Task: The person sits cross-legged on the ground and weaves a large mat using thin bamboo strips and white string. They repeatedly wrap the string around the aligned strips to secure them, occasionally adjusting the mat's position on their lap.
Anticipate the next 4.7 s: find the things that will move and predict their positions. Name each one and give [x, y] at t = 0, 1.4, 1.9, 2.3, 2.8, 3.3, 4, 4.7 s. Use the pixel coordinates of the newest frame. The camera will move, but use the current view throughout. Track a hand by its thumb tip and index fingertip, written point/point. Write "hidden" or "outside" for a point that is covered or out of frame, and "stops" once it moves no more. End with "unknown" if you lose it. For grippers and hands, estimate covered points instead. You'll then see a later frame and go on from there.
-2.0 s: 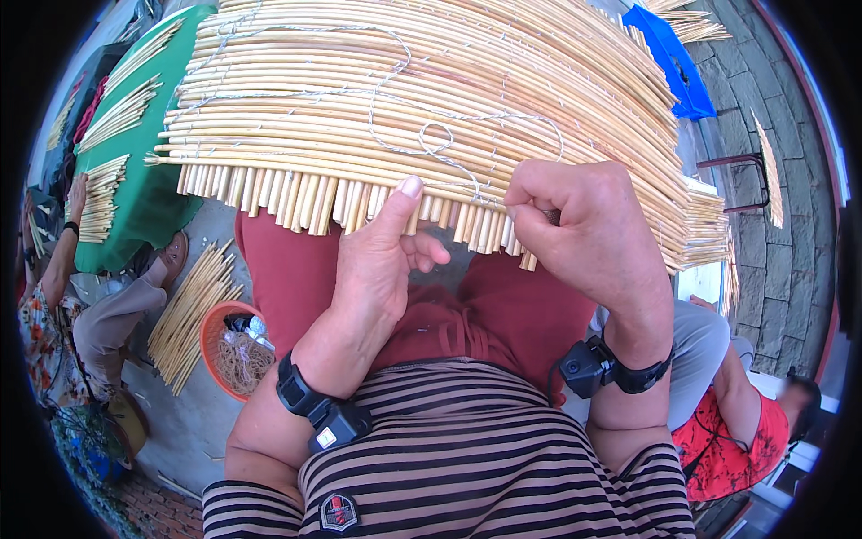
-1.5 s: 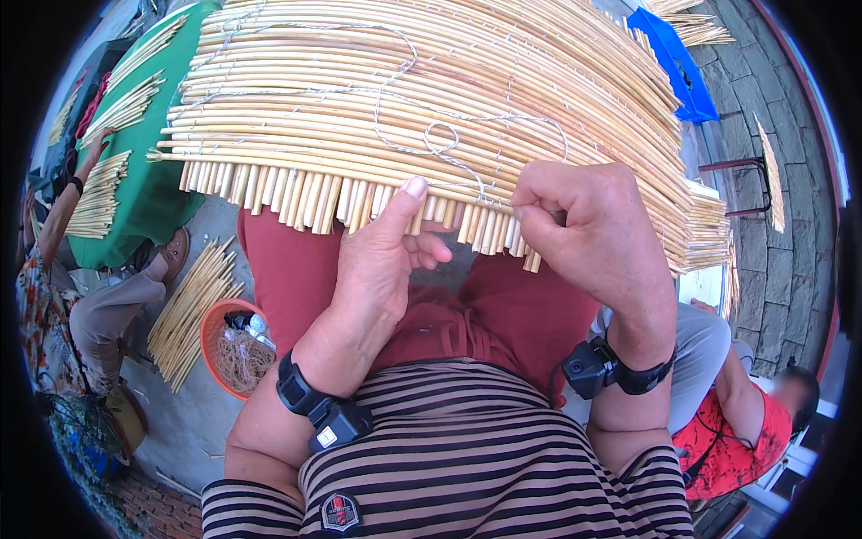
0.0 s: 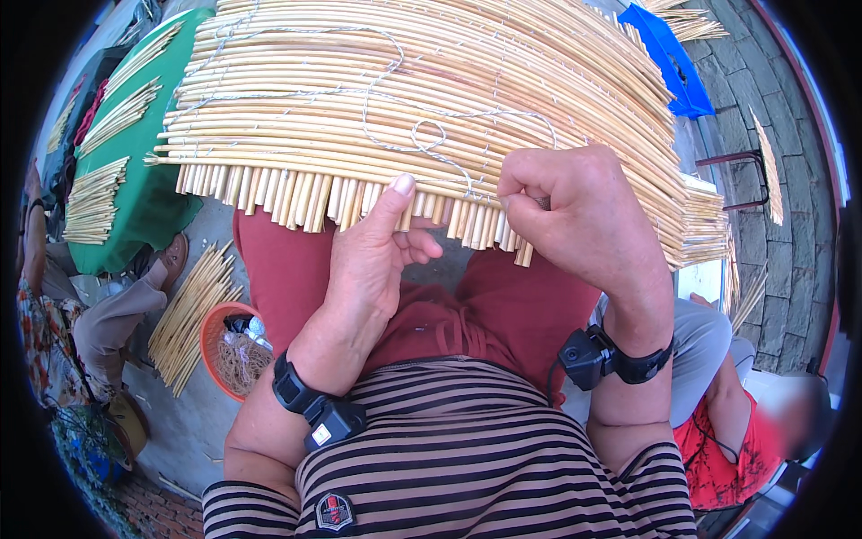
woven bamboo strip mat: [428, 101] [424, 101] [426, 102] [428, 103] [424, 102] [422, 102] [422, 93] [736, 60]
left hand: [401, 175]/[416, 185] [406, 177]/[421, 186] [406, 180]/[423, 187] [405, 177]/[420, 183] [406, 177]/[417, 176] [402, 178]/[423, 187] [408, 186]/[418, 180] [566, 159]/[577, 141]
right hand: [522, 195]/[519, 199] [507, 164]/[531, 173] [505, 166]/[529, 176] [500, 168]/[518, 177] [490, 175]/[490, 170] [471, 193]/[476, 188] [490, 242]/[491, 131] [741, 212]/[746, 193]

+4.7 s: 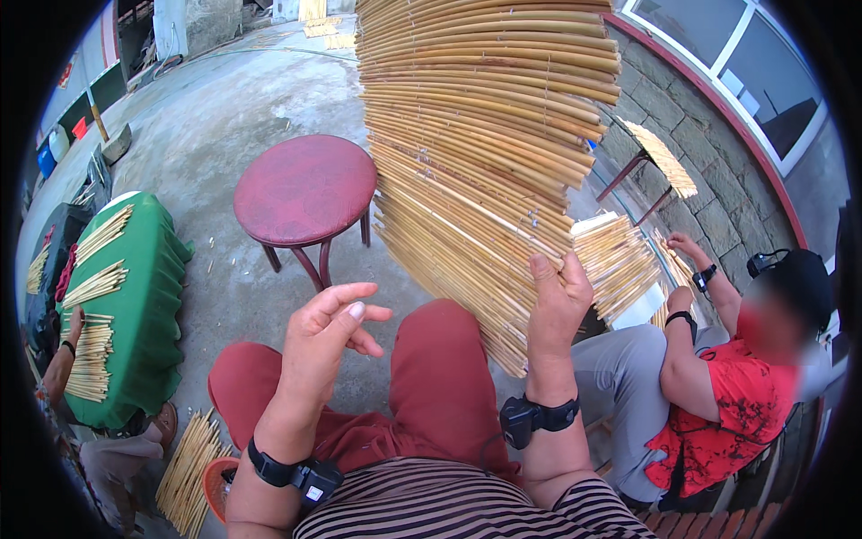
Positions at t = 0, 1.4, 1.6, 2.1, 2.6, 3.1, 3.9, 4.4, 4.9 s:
woven bamboo strip mat: [478, 141] [329, 257] [329, 264] [332, 262] [328, 265] [325, 265] [374, 212] [361, 204] [376, 222]
white string: hidden hidden hidden hidden hidden hidden [384, 311] [397, 290] [364, 279]
left hand: [359, 306]/[372, 288] [164, 340]/[158, 336] [199, 339]/[168, 302] [342, 365]/[353, 336] [347, 374]/[360, 355] [342, 376]/[354, 353] [316, 278]/[324, 254] [305, 260]/[312, 224] [327, 291]/[336, 260]
right hand: [535, 255]/[540, 235] [333, 377]/[322, 353] [364, 385]/[349, 370] [369, 348]/[364, 336] [376, 346]/[370, 332] [371, 344]/[367, 329] [399, 312]/[387, 290] [460, 294]/[480, 284] [362, 287]/[353, 272]

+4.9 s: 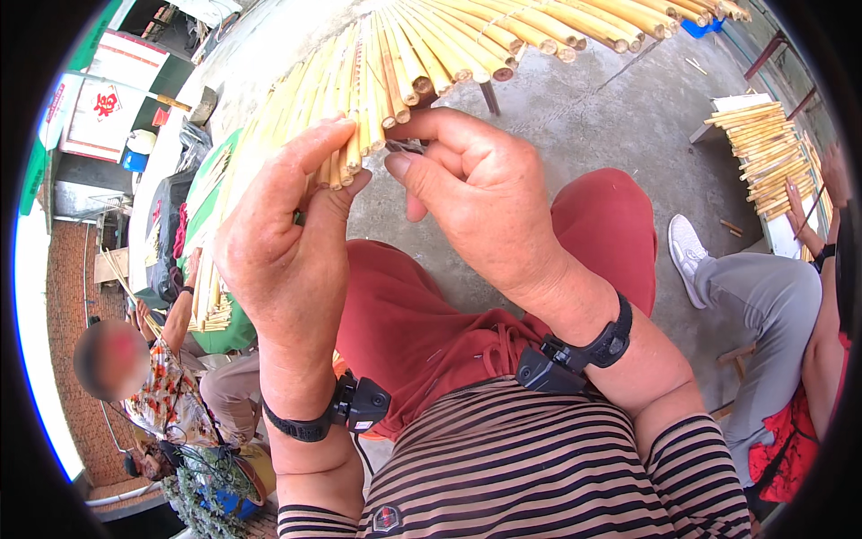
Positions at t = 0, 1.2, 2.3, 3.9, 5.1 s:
woven bamboo strip mat: [397, 61] [441, 151] [437, 147] [436, 129] [436, 138]
white string: [401, 146] [446, 239] [421, 235] [443, 209] [427, 155]
long metal needle: hidden hidden hidden [443, 199] [505, 16]
left hand: [349, 174]/[340, 131] [434, 267]/[443, 242] [412, 255]/[410, 238] [434, 264]/[451, 239] [430, 270]/[450, 241]
right hand: [405, 157]/[391, 139] [482, 214]/[451, 245] [457, 251]/[442, 246] [466, 212]/[463, 195] [509, 12]/[486, 29]

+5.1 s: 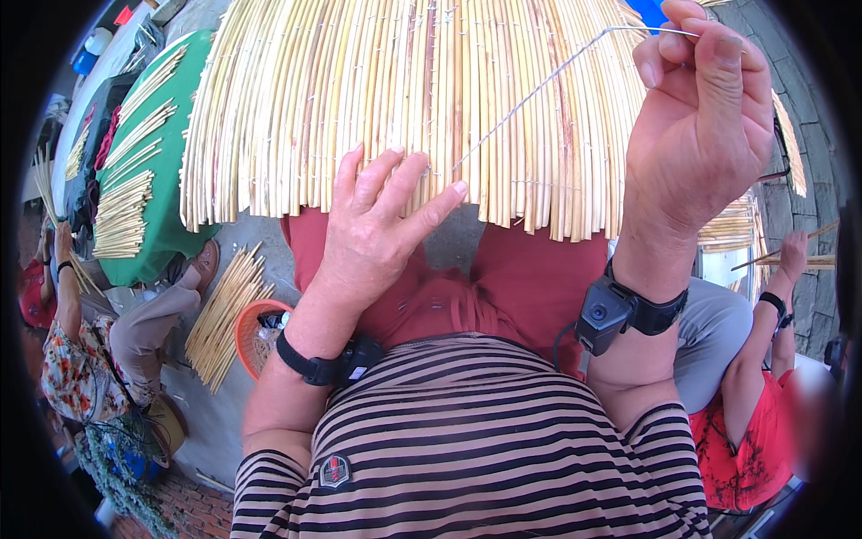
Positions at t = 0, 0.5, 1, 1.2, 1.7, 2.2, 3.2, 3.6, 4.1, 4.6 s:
woven bamboo strip mat: [424, 81] [430, 64] stops
white string: [539, 88] [474, 100] [483, 89] [474, 94] [480, 97] [449, 97] [398, 343] [466, 268] [467, 101] [461, 94]
left hand: [417, 214]/[454, 186] [449, 161]/[454, 150] [401, 105]/[452, 73] [425, 155]/[435, 148] [383, 135]/[406, 105] [446, 213]/[443, 208] [362, 409]/[367, 391] [305, 376]/[317, 346] [417, 164]/[433, 147] [394, 98]/[398, 96]
right hand: [697, 39]/[662, 29] [543, 64]/[530, 76] [547, 61]/[534, 74] [534, 64]/[525, 78] [533, 68]/[526, 85] [528, 67]/[523, 85] [536, 69]/[529, 82] [531, 67]/[523, 82] [524, 69]/[517, 85] [513, 74]/[512, 88]

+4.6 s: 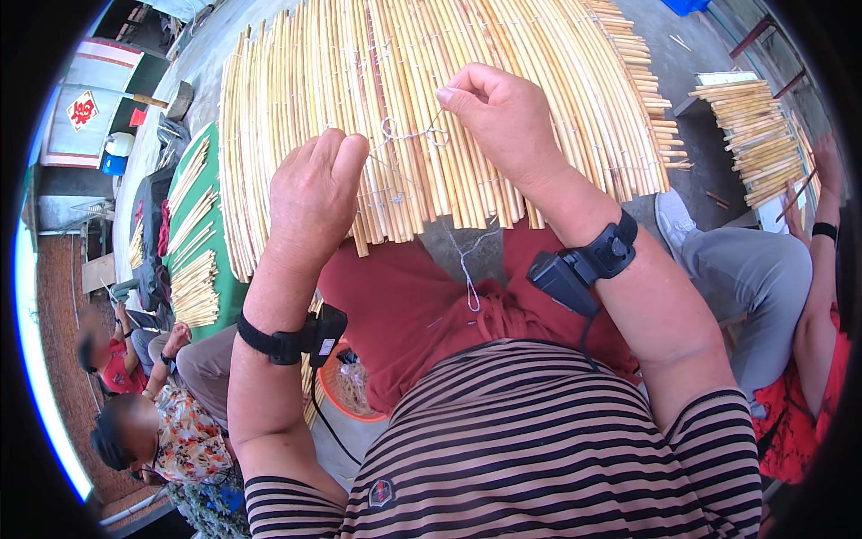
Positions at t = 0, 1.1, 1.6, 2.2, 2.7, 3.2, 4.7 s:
white string: [404, 135] [376, 145] [486, 280] [477, 221] [477, 169] [477, 172] [412, 278]
long metal needle: hidden hidden hidden [558, 170] [458, 92] [453, 93] [504, 145]
left hand: [349, 162]/[349, 161] [451, 207]/[454, 208] [500, 292]/[500, 299] [438, 286]/[421, 245] [441, 214]/[439, 214] [470, 218]/[482, 212] [412, 327]/[403, 292]
right hand: [444, 94]/[455, 104] [446, 94]/[458, 102] [456, 87]/[444, 60] [597, 154]/[578, 149] [458, 70]/[460, 83] [454, 69]/[455, 82] [496, 167]/[487, 173]

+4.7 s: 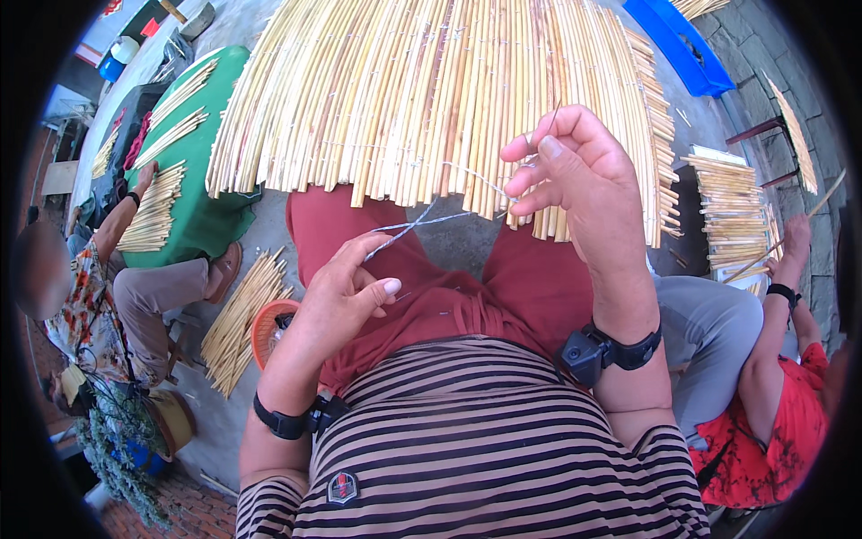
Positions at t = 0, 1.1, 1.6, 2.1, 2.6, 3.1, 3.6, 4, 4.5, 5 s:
woven bamboo strip mat: [444, 81] [442, 19] [501, 59] stops
white string: [418, 222] [574, 149] [491, 189] [482, 207] [654, 251] [614, 304] [431, 269] [489, 241] [515, 155] [506, 96]
long metal needle: [554, 121] [793, 133] [711, 147] [597, 160] [606, 178] [611, 190] [614, 199] [635, 192] [538, 92] [574, 71]
left hand: [391, 281]/[389, 245] [399, 131]/[395, 78] [521, 234]/[544, 217] [550, 265]/[549, 248] [650, 239]/[660, 185] [524, 330]/[563, 297] [278, 336]/[279, 320] [339, 216]/[356, 185] [478, 130]/[474, 131] [436, 82]/[493, 77]
right hand: [541, 137]/[530, 140] [790, 122]/[764, 78] [716, 160]/[707, 125] [589, 171]/[586, 152] [410, 208]/[401, 203] [527, 164]/[516, 146] [629, 193]/[624, 189] [649, 173]/[639, 173] [543, 82]/[536, 88] [573, 71]/[560, 73]

